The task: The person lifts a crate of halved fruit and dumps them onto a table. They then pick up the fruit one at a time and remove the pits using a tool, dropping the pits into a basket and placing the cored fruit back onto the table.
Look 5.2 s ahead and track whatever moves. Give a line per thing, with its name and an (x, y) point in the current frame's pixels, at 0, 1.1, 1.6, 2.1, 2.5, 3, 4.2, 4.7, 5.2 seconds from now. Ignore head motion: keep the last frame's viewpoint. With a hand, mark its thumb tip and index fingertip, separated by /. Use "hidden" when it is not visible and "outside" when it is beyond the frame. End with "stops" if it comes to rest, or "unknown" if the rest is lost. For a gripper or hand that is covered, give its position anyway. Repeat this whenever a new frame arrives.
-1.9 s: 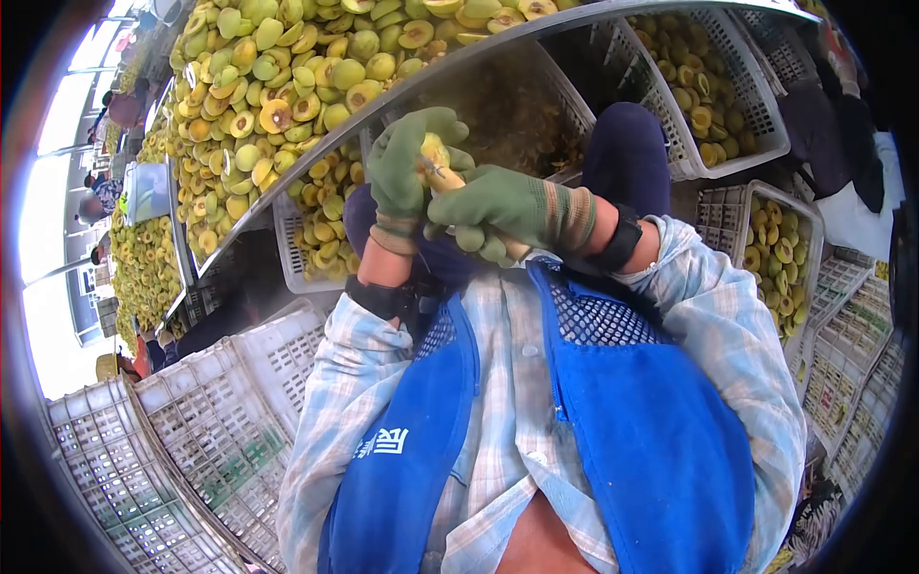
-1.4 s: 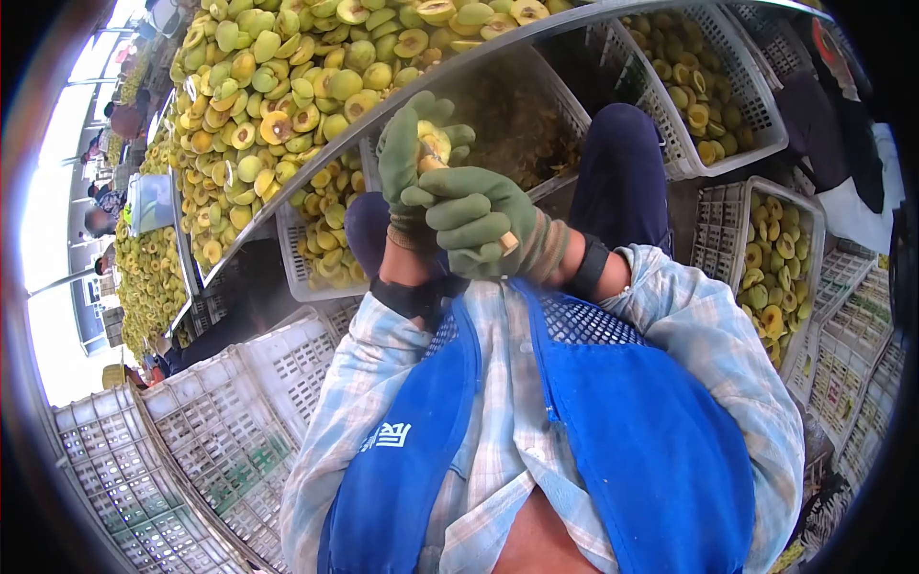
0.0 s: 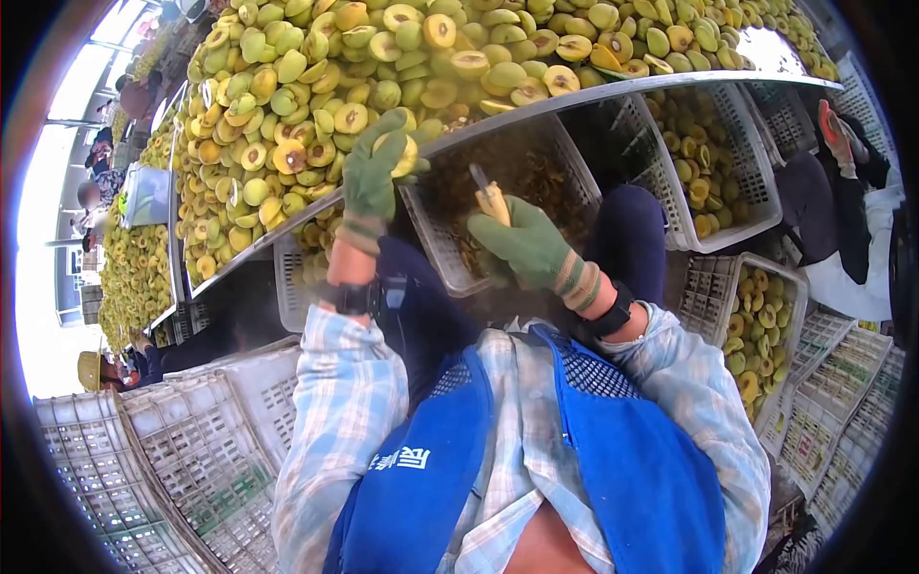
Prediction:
wooden-handled pitting knife: (495, 205) (460, 255) (464, 252) (467, 249) (464, 241) (463, 246) (488, 242) (479, 212) (492, 223)
yellow-green fruit half: (398, 154) (430, 221) (444, 223) (442, 217) (445, 213) (436, 224) (427, 195) (352, 217) hidden
left hand: (395, 133)/(404, 122) (395, 193)/(439, 173) (422, 183)/(463, 181) (416, 177)/(464, 176) (423, 177)/(465, 170) (404, 193)/(453, 175) (394, 168)/(435, 148) (319, 192)/(350, 179) (290, 152)/(268, 145)
right hand: (475, 227)/(480, 235) (443, 283)/(451, 289) (449, 279)/(456, 273) (457, 279)/(463, 270) (457, 267)/(465, 252) (462, 272)/(473, 258) (473, 262)/(459, 290) (467, 213)/(450, 240) (475, 222)/(467, 240)

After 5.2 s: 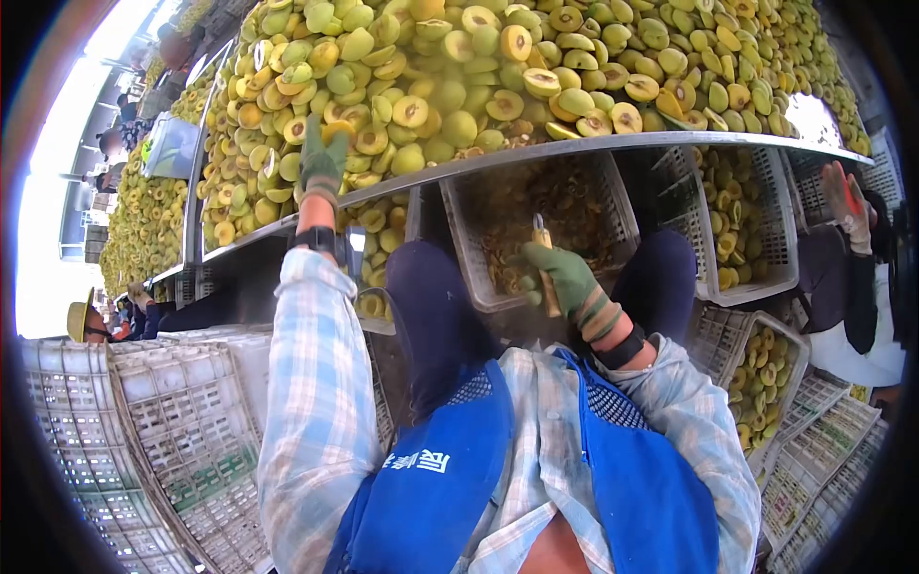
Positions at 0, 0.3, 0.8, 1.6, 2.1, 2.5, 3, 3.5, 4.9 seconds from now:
wooden-handled pitting knife: (544, 248) (535, 240) (537, 261) (545, 285) (548, 290) (558, 284) (550, 262) (540, 229) (530, 235)
orange-yellow fruit half: (339, 132) (357, 135) (501, 211) (533, 247) (536, 247) (549, 242) (555, 228) (533, 213) hidden
left hand: (341, 133)/(318, 121) (353, 131)/(357, 128) (472, 185)/(503, 170) (510, 220)/(532, 197) (522, 215)/(540, 202) (543, 217)/(551, 201) (551, 197)/(558, 196) (529, 185)/(532, 193) (384, 144)/(353, 121)
right hand: (529, 245)/(516, 261) (518, 245)/(514, 256) (516, 277)/(513, 282) (525, 303)/(522, 295) (531, 315)/(522, 312) (548, 285)/(527, 316) (533, 276)/(527, 285) (554, 254)/(554, 242) (511, 243)/(513, 252)

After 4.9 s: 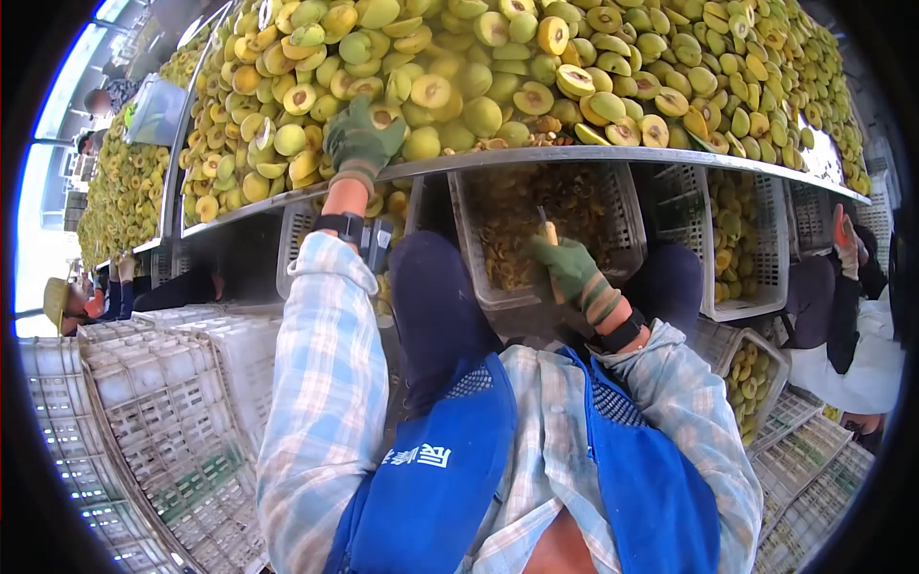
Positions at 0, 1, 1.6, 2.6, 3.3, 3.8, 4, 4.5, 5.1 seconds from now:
wooden-handled pitting knife: (550, 240) (616, 242) (622, 284) (587, 323) (586, 317) (580, 318) (582, 323) (588, 324) (606, 298)
yellow-green fruit half: (382, 118) (606, 260) (591, 281) (588, 300) (593, 294) (591, 297) (584, 300) (580, 299) (540, 255)
left hand: (398, 123)/(365, 95) (571, 277)/(587, 208) (541, 256)/(566, 198) (560, 265)/(576, 219) (564, 250)/(584, 214) (570, 265)/(577, 223) (582, 255)/(589, 242) (558, 238)/(588, 236) (508, 221)/(516, 192)
right hand: (530, 246)/(529, 255) (594, 251)/(566, 250) (604, 291)/(575, 290) (566, 357)/(560, 360) (569, 354)/(551, 355) (565, 356)/(561, 355) (567, 358)/(561, 360) (573, 356)/(552, 370) (594, 301)/(575, 334)

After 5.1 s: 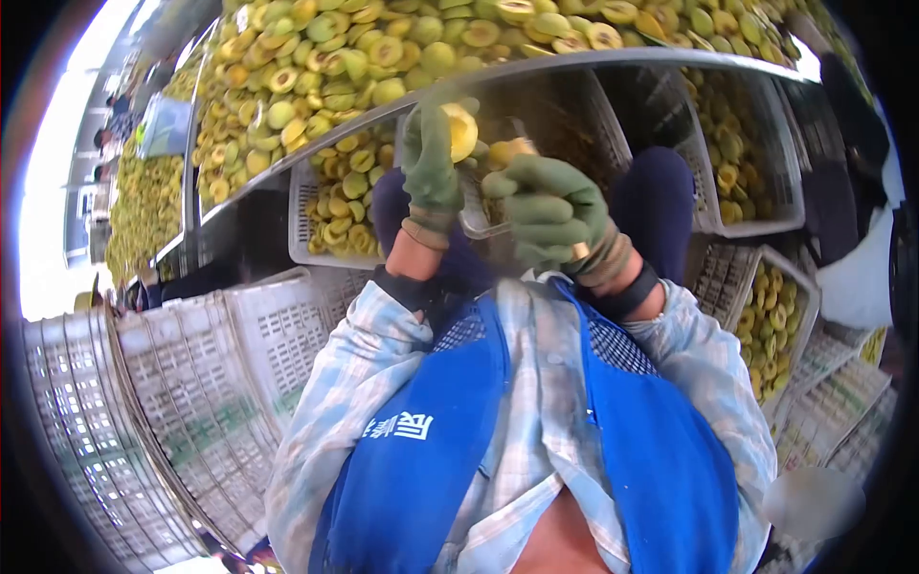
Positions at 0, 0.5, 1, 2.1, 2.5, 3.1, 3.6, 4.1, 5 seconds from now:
wooden-handled pitting knife: (526, 155) (537, 187) (518, 192) (517, 193) (519, 194) (517, 195) (525, 160) (526, 128) (563, 139)
yellow-green fruit half: (458, 132) (342, 222) hidden hidden hidden hidden hidden hidden hidden
yellow-green fruit half: hidden hidden hidden hidden hidden hidden (360, 70) (475, 135) (461, 139)
left hand: (427, 111)/(442, 94) (325, 211)/(333, 208) (362, 184)/(345, 174) (331, 198)/(343, 192) (377, 202)/(369, 191) (327, 132)/(320, 122) (367, 85)/(356, 57) (439, 142)/(456, 105) (423, 109)/(467, 92)
right hand: (520, 165)/(496, 192) (524, 183)/(508, 201) (502, 188)/(498, 207) (502, 191)/(498, 209) (504, 193)/(500, 209) (501, 195)/(498, 210) (509, 157)/(500, 176) (498, 134)/(487, 138) (520, 145)/(523, 152)

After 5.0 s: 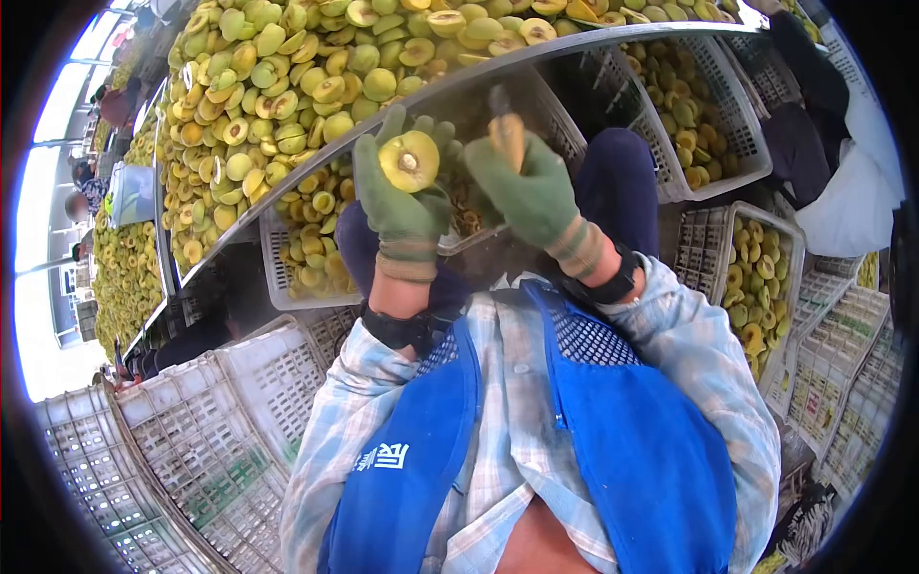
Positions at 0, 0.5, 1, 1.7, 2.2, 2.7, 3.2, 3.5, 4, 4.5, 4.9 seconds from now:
wooden-handled pitting knife: (507, 141) (467, 191) (470, 198) (466, 205) (463, 212) (466, 198) (465, 214) (468, 194) (496, 195) (488, 209) (500, 198)
yellow-green fruit half: (409, 161) (436, 161) (441, 172) (441, 180) (440, 188) (432, 175) (445, 189) (437, 170) (296, 277) hidden hidden
left hand: (367, 139)/(408, 113) (388, 132)/(432, 114) (405, 135)/(444, 129) (407, 140)/(446, 143) (411, 142)/(450, 151) (403, 136)/(445, 126) (423, 153)/(451, 143) (403, 143)/(412, 126) (280, 264)/(285, 252) (346, 254)/(340, 251) (328, 110)/(304, 101)
right hand: (465, 156)/(471, 161) (446, 216)/(447, 223) (459, 230)/(462, 239) (460, 239)/(461, 244) (453, 242)/(465, 244) (458, 237)/(454, 256) (463, 224)/(453, 258) (467, 196)/(456, 222) (480, 193)/(469, 213) (471, 208)/(468, 226) (486, 200)/(474, 219)

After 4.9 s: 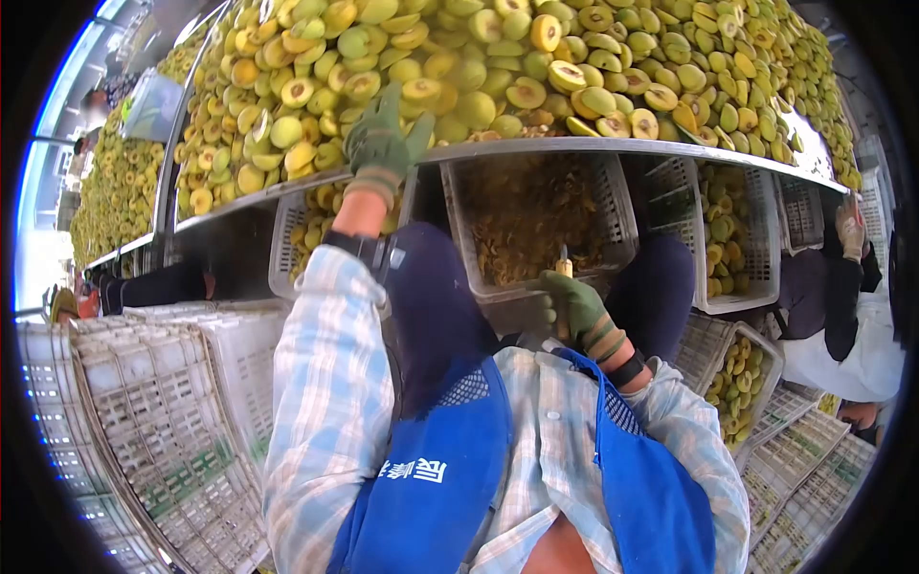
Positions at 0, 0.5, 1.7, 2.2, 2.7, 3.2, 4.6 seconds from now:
wooden-handled pitting knife: (563, 276) (591, 228) (562, 303) (570, 281) (586, 296) (579, 303) (569, 321)
yellow-green fruit half: (421, 90) (492, 169) (531, 262) (544, 252) (549, 242) (559, 262) (552, 277)
left hand: (423, 119)/(398, 95) (496, 196)/(494, 126) (525, 223)/(555, 222) (543, 220)/(565, 210) (540, 212)/(565, 186) (555, 241)/(577, 214) (557, 251)/(580, 240)
right hand: (549, 273)/(531, 287) (566, 237)/(556, 245) (543, 326)/(539, 333) (556, 300)/(557, 269) (568, 311)/(553, 316) (559, 320)/(543, 330) (552, 348)/(536, 350)

